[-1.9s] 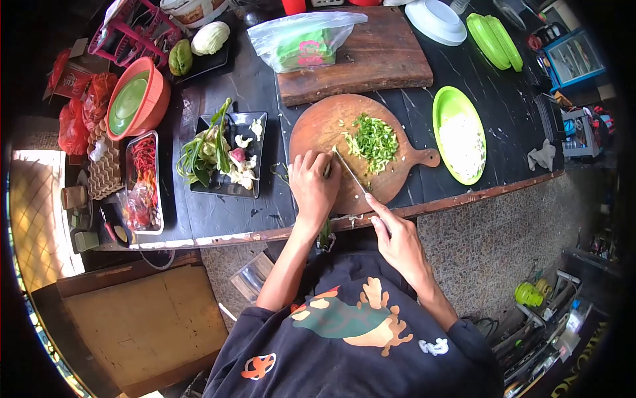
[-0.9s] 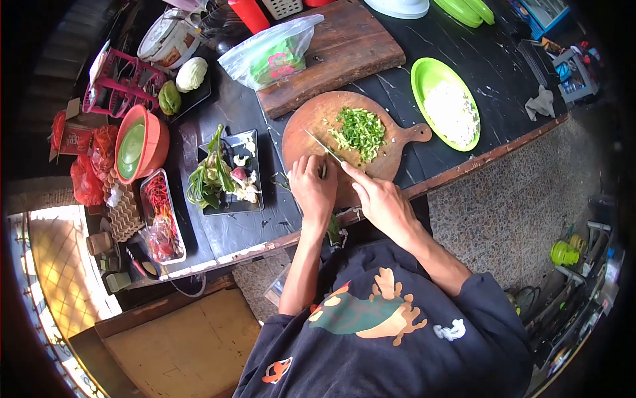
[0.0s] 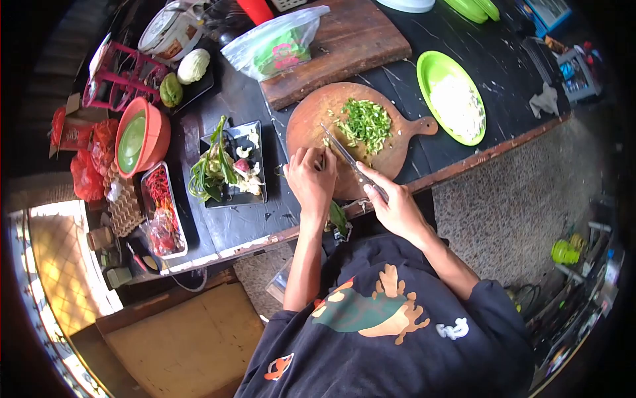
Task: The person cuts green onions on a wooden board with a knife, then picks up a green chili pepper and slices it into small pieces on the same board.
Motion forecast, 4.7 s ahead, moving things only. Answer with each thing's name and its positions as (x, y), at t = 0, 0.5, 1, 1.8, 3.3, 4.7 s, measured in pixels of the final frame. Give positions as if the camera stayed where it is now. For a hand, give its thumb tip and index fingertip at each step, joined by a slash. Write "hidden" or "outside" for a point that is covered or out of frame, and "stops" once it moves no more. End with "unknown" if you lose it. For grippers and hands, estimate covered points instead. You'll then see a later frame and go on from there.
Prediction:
kitchen knife: (355, 165) (352, 169) (337, 152) (355, 151) (364, 172) (338, 148)
right hand: (367, 187)/(360, 162) (364, 193)/(357, 167) (354, 177)/(343, 153) (370, 176)/(361, 150) (382, 199)/(371, 172) (355, 171)/(345, 146)

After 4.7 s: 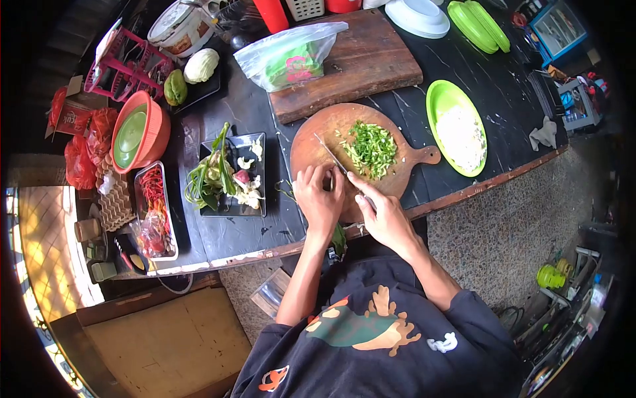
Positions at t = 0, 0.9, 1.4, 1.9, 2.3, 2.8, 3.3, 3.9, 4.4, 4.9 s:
kitchen knife: (344, 171) (348, 173) (359, 176) (363, 194) (354, 185) (345, 174) (347, 161) (365, 194) (342, 174) (346, 180)
right hand: (359, 195)/(351, 170) (362, 200)/(355, 175) (371, 204)/(366, 175) (375, 220)/(368, 192) (368, 213)/(360, 183) (359, 203)/(351, 176) (357, 188)/(348, 161) (378, 218)/(370, 194) (360, 195)/(346, 171) (360, 204)/(350, 178)

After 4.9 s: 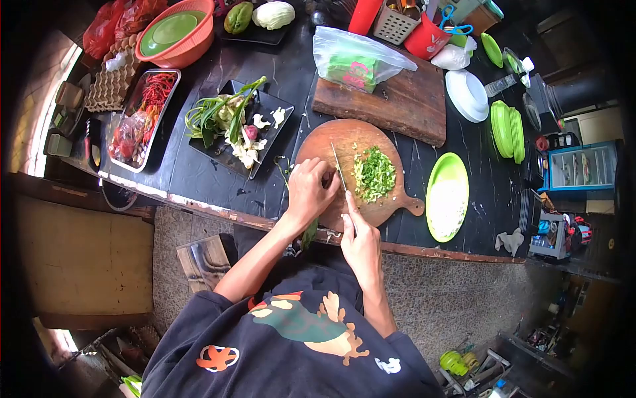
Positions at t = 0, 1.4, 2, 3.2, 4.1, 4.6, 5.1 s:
kitchen knife: (345, 188) (346, 196) (340, 193) (346, 186) (341, 172) (362, 194) (347, 183)
right hand: (346, 215)/(349, 189) (346, 224)/(350, 197) (338, 223)/(344, 195) (344, 214)/(352, 188) (338, 201)/(344, 175) (358, 222)/(367, 195) (344, 213)/(350, 187)

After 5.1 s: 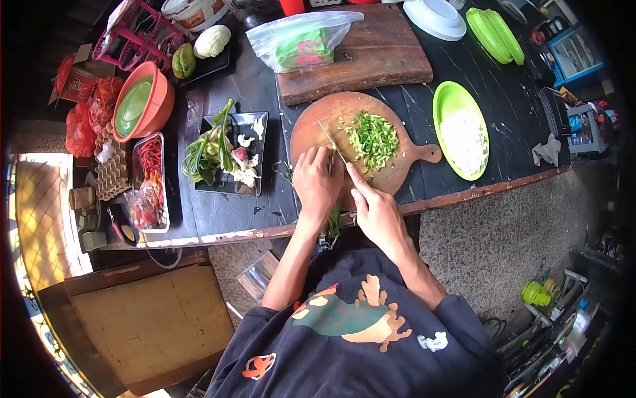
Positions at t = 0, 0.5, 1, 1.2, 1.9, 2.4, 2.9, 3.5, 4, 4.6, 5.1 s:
kitchen knife: (345, 161) (352, 177) (337, 153) (344, 166) (355, 158) (350, 163) (354, 174) (340, 158) (354, 167) (356, 181) (334, 150)
right hand: (354, 192)/(350, 163) (362, 207)/(359, 176) (347, 183)/(342, 154) (354, 198)/(351, 168) (363, 187)/(360, 157) (360, 191)/(357, 161) (362, 201)/(360, 171) (351, 186)/(347, 158) (364, 198)/(361, 166) (368, 210)/(363, 180) (345, 178)/(341, 151)

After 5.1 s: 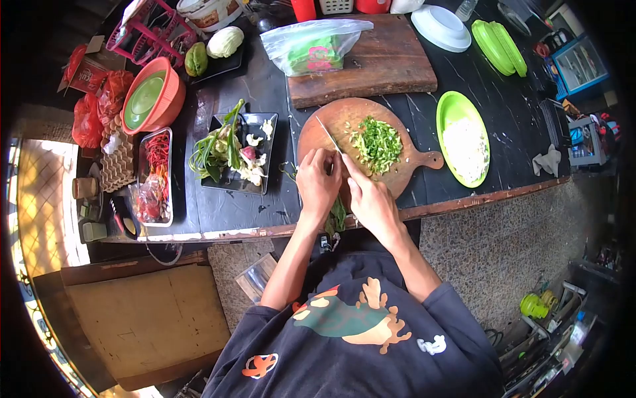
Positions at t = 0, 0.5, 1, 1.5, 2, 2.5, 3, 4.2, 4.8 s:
kitchen knife: (340, 152) (364, 157) (369, 185) (355, 163) (350, 159) (362, 166) (374, 189) (362, 181) (347, 156)
right hand: (350, 180)/(347, 154) (369, 185)/(368, 156) (376, 215)/(375, 185) (364, 190)/(361, 161) (359, 187)/(357, 160) (368, 197)/(367, 167) (385, 220)/(381, 189) (370, 210)/(367, 181) (355, 185)/(352, 157)

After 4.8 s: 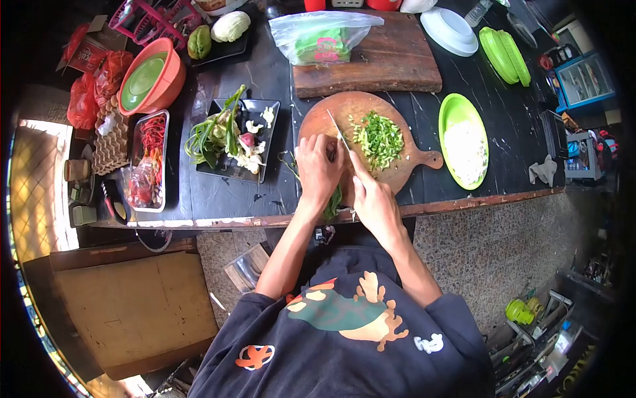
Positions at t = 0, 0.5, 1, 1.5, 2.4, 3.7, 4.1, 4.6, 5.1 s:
kitchen knife: (349, 149) (362, 154) (373, 187) (342, 130) (357, 160) (336, 128) (361, 175) (342, 141) (350, 155)
right hand: (355, 179)/(354, 151) (368, 185)/(367, 154) (379, 217)/(379, 185) (351, 161)/(349, 134) (367, 190)/(363, 159) (343, 156)/(341, 130) (367, 206)/(367, 175) (352, 171)/(349, 145) (358, 184)/(356, 156)

